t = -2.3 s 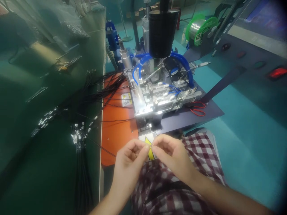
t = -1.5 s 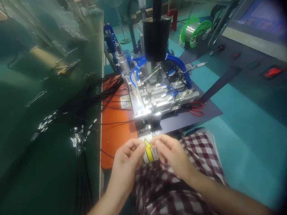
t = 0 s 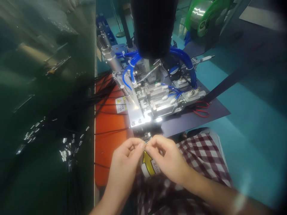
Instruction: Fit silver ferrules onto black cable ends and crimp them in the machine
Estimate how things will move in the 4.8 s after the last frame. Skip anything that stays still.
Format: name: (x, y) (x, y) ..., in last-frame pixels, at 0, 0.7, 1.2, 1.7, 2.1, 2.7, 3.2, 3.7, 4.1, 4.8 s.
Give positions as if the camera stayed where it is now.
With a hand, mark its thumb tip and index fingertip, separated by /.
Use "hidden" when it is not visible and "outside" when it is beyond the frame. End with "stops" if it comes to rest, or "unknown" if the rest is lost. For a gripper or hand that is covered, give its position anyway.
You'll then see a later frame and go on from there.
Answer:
black cable with silver ferrule end: (103, 167) (105, 166) (105, 164) (105, 166) (105, 166) (107, 154) (107, 153) (108, 151) stops
left hand: (145, 143)/(145, 150) (150, 139)/(148, 145) (146, 138)/(146, 145) (149, 138)/(147, 146) (150, 137)/(148, 141) (141, 141)/(146, 137) (139, 144)/(147, 136) (139, 143)/(147, 135) (139, 143)/(147, 135) (136, 147)/(147, 135)
right hand: (148, 146)/(150, 152) (149, 137)/(151, 142) (149, 139)/(150, 143) (150, 136)/(153, 144) (151, 134)/(153, 141) (152, 130)/(155, 137) stops

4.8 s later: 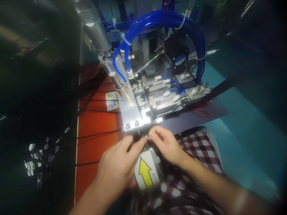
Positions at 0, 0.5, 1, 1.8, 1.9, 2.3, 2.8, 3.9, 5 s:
left hand: (130, 154)/(144, 139) (132, 151)/(143, 139) (131, 151)/(143, 139) (132, 150)/(144, 139) (132, 150)/(144, 139) (134, 149)/(144, 139) (134, 149)/(144, 138) (135, 150)/(144, 138) (136, 150)/(144, 138)
right hand: (149, 132)/(154, 141) (149, 132)/(154, 141) (150, 132)/(154, 140) (150, 133)/(153, 140) (150, 132)/(154, 140) (150, 136)/(151, 139) (149, 137)/(152, 140) (152, 142)/(153, 147) (152, 138)/(152, 143)

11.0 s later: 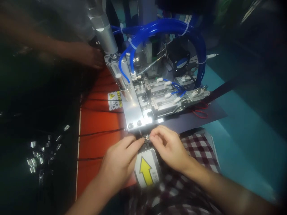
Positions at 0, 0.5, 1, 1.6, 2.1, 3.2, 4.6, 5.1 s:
black cable with silver ferrule end: (93, 158) (93, 158) (94, 158) (93, 158) (93, 159) (84, 180) (86, 173) (88, 177)
left hand: (136, 147)/(144, 141) (136, 147)/(144, 141) (137, 147)/(144, 142) (136, 147)/(144, 141) (136, 147)/(144, 141) (145, 155)/(148, 157) (147, 152)/(145, 160) (151, 158)/(149, 161)
right hand: (153, 137)/(152, 141) (153, 133)/(153, 139) (152, 138)/(153, 142) (152, 136)/(153, 140) (153, 136)/(153, 137) (156, 145)/(154, 150) (149, 151)/(151, 158) (148, 151)/(148, 158)

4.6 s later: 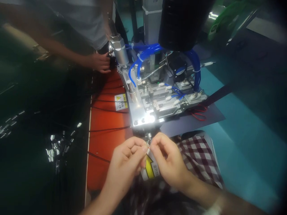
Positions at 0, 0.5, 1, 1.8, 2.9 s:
left hand: (150, 144)/(148, 152) (153, 150)/(151, 153) (149, 145)/(148, 152) (150, 146)/(146, 150) (151, 154)/(147, 159)
right hand: (152, 144)/(153, 151) (150, 144)/(151, 150) (151, 146)/(152, 148) (152, 143)/(152, 147) (150, 151)/(154, 154)

